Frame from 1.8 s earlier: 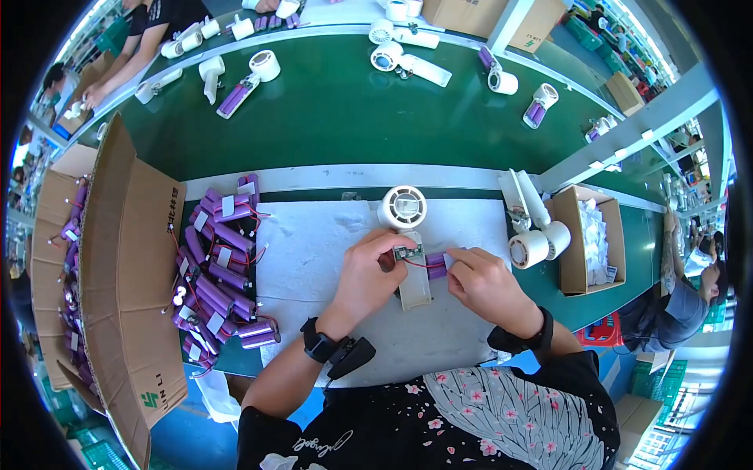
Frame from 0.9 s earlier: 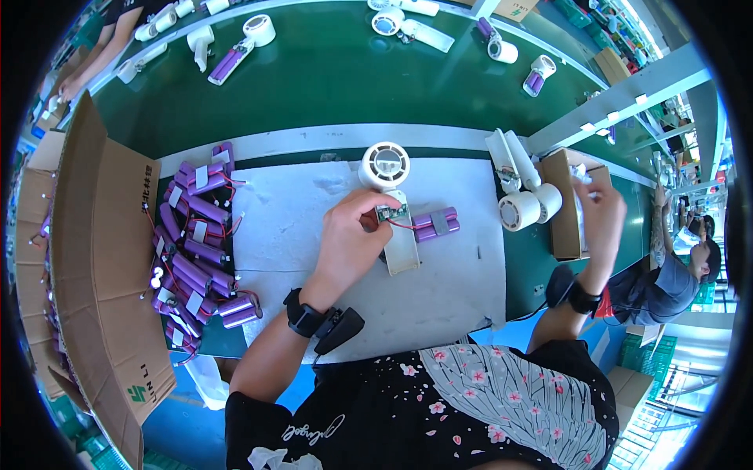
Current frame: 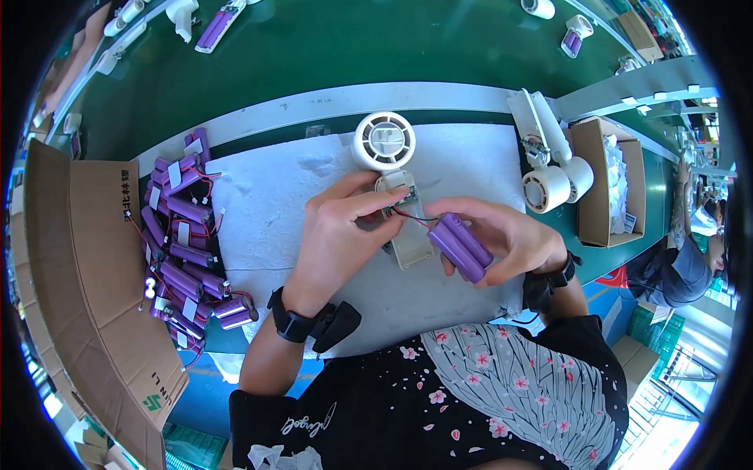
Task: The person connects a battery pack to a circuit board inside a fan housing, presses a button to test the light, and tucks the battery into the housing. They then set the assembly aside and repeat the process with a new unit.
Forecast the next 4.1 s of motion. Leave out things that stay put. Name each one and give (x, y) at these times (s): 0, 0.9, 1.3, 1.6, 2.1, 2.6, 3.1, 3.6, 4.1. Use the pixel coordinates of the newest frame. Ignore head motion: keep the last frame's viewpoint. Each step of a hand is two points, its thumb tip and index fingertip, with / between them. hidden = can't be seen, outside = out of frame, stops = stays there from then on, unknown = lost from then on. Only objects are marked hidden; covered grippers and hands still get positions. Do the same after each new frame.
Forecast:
white handheld fan housing: (395, 184) (391, 186) (389, 185) (394, 179) (395, 180) (385, 183) (386, 186) (387, 203) (409, 85)
purple battery pack: (460, 248) (415, 249) (414, 244) (417, 238) (414, 237) (406, 233) (404, 234) (409, 254) (430, 116)
left hand: (392, 217)/(403, 189) (392, 211)/(406, 188) (393, 213)/(405, 191) (396, 212)/(407, 190) (389, 216)/(402, 190) (398, 236)/(408, 189) (399, 231)/(403, 184) (415, 232)/(425, 187) (411, 205)/(410, 164)
right hand: (481, 296)/(426, 218) (420, 276)/(405, 216) (425, 273)/(413, 230) (430, 268)/(420, 232) (434, 267)/(417, 234) (426, 266)/(429, 242) (414, 253)/(413, 203) (426, 240)/(422, 215) (452, 143)/(458, 91)

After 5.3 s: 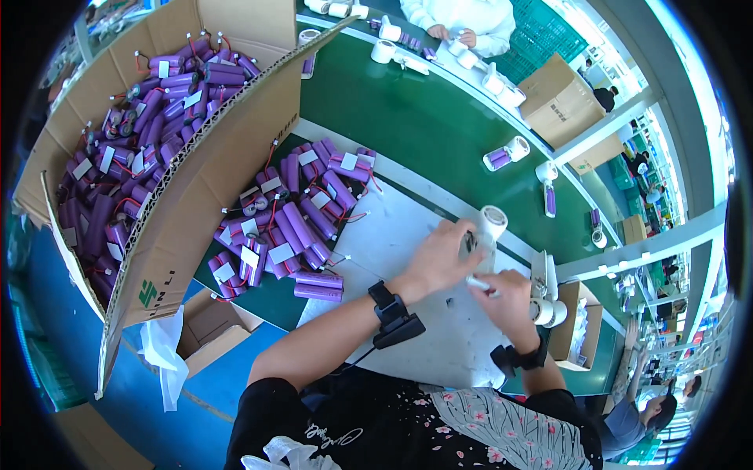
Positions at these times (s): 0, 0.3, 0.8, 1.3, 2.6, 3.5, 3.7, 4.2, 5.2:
white handheld fan housing: (485, 244) (486, 280) (466, 295) (478, 278) (487, 276) stops
purple battery pack: (349, 164) (349, 164) (352, 163) (522, 259) (484, 309) (491, 310) (490, 311) (493, 312) hidden
left hand: (474, 242)/(467, 221) (471, 284)/(474, 263) (470, 283)/(470, 271) (468, 298)/(465, 289) (448, 296)/(463, 289) (457, 304)/(465, 296) (464, 306)/(467, 297) (469, 295)/(470, 288) (462, 294)/(463, 287)
right hand: (474, 290)/(477, 278) (454, 313)/(455, 302) (370, 184)/(376, 180) (546, 232)/(537, 233) (461, 309)/(467, 304) (469, 313)/(473, 305) (467, 310)/(470, 306) (466, 309)/(472, 305) (465, 307)/(466, 297)

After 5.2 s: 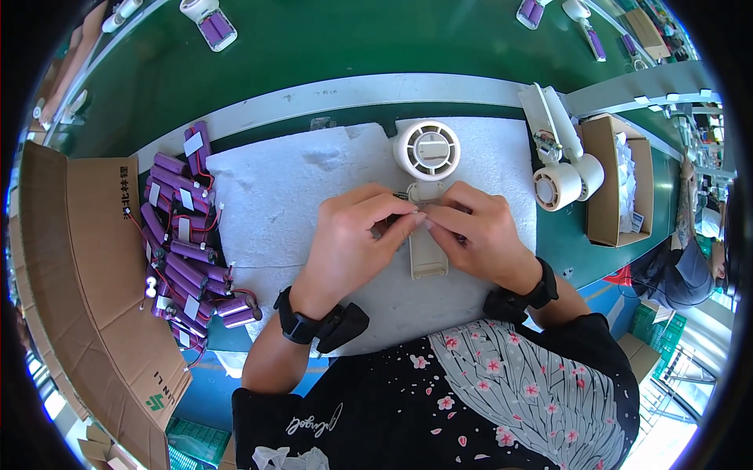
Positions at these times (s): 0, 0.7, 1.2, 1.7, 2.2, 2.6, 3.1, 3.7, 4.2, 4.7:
left hand: (413, 218)/(410, 209) (401, 230)/(417, 203) (400, 227)/(414, 196) (402, 227)/(412, 203) (402, 227)/(422, 198) (401, 224)/(422, 191) (401, 220)/(415, 199) (404, 221)/(417, 201) (417, 227)/(420, 196) (423, 230)/(422, 197)
right hand: (433, 225)/(425, 217) (435, 220)/(434, 211) (431, 225)/(431, 218) (432, 225)/(437, 220) (431, 228)/(435, 225) (422, 220)/(431, 194) (423, 218)/(429, 185) (425, 221)/(423, 191) (431, 214)/(432, 196) (440, 221)/(439, 204)

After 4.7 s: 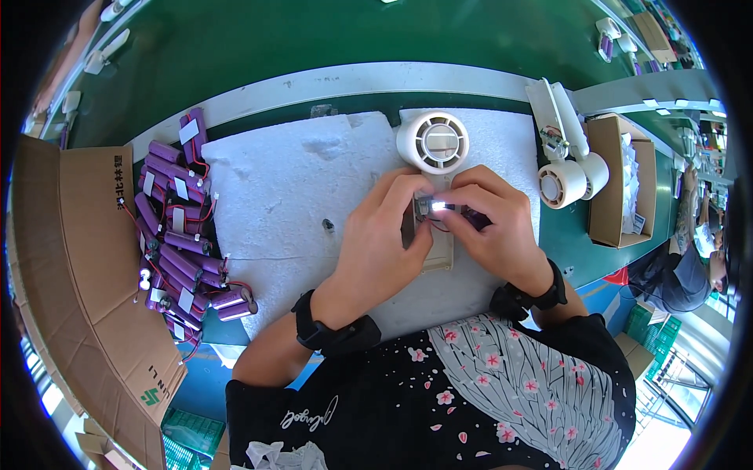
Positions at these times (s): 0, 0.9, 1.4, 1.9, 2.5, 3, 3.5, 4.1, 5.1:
white handheld fan housing: (434, 184) (433, 184) (433, 186) (432, 186) (432, 189) (412, 175) (412, 175) (412, 174) (403, 172)
purple battery pack: (475, 216) (473, 217) (474, 212) (473, 208) (473, 222) (473, 204) (458, 200) (461, 196) (447, 193)
left hand: (425, 224)/(426, 190) (418, 219)/(420, 187) (419, 219)/(435, 197) (419, 218)/(441, 190) (420, 206)/(437, 189) (395, 205)/(423, 178) (392, 207)/(422, 181) (391, 206)/(418, 180) (383, 198)/(404, 171)
right hand: (443, 215)/(443, 198) (439, 211)/(441, 195) (440, 204)/(443, 189) (435, 205)/(447, 186) (439, 241)/(447, 199) (477, 223)/(460, 184) (469, 210)/(472, 193) (474, 216)/(475, 204) (467, 210)/(472, 198)

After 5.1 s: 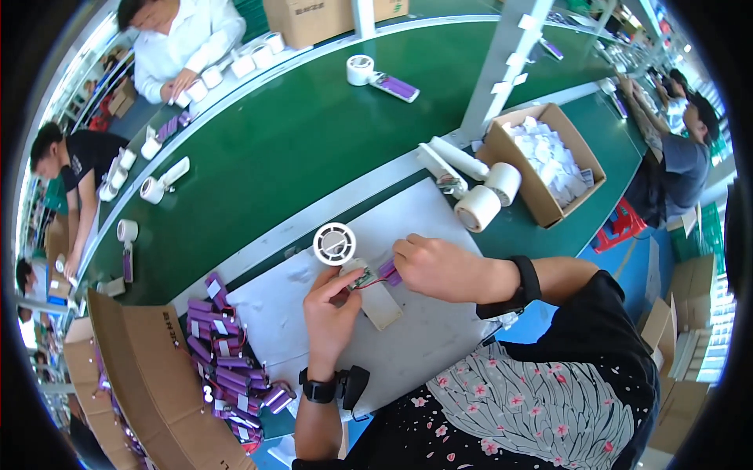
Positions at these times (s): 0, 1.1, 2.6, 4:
purple battery pack: (392, 271) (398, 273) (409, 301) (379, 308)
right hand: (417, 275)/(416, 265) (486, 469)/(434, 451) (435, 314)/(385, 289) (409, 329)/(379, 301)

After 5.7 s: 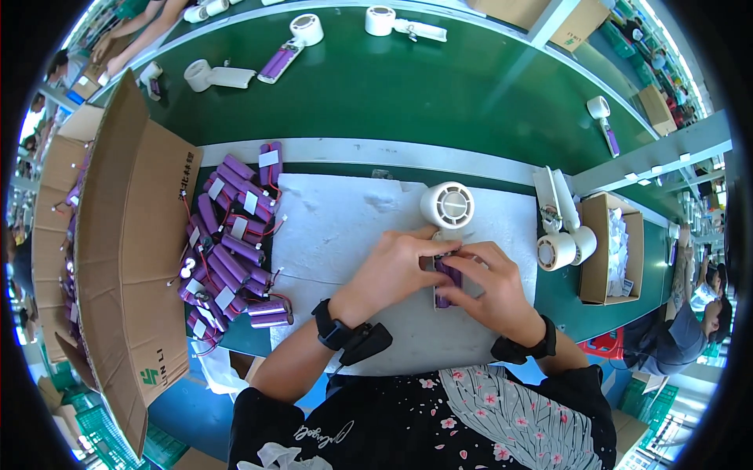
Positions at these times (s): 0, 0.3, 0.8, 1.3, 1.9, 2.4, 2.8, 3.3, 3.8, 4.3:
white handheld fan housing: (447, 237) (451, 238) (457, 220) (538, 93) stops
purple battery pack: (447, 281) (451, 286) (455, 258) (528, 106) stops
white handheld fan housing: (402, 25) (402, 25) (402, 25) (402, 25) (440, 41) (512, 174) (536, 204) (532, 204) (527, 205) (521, 205)
white handheld fan housing: (218, 76) (218, 76) (218, 76) (218, 76) (218, 76) (218, 76) (218, 76) (269, 71) (317, 139) (371, 274)
left hand: (443, 280)/(457, 241) (448, 281)/(463, 243) (445, 261)/(455, 221) (446, 249)/(451, 233) (462, 258)/(435, 264) (462, 255)/(439, 257) (468, 258)/(447, 259) (465, 231)/(429, 252) (449, 213)/(425, 229) (448, 246)/(444, 223)
right hand: (443, 291)/(447, 259) (455, 281)/(454, 259) (457, 276)/(463, 231) (465, 108)/(469, 77) (470, 73)/(476, 67) (516, 204)/(522, 208) (539, 226)/(552, 227) (332, 71)/(327, 44) (421, 123)/(405, 100) (452, 253)/(440, 224)

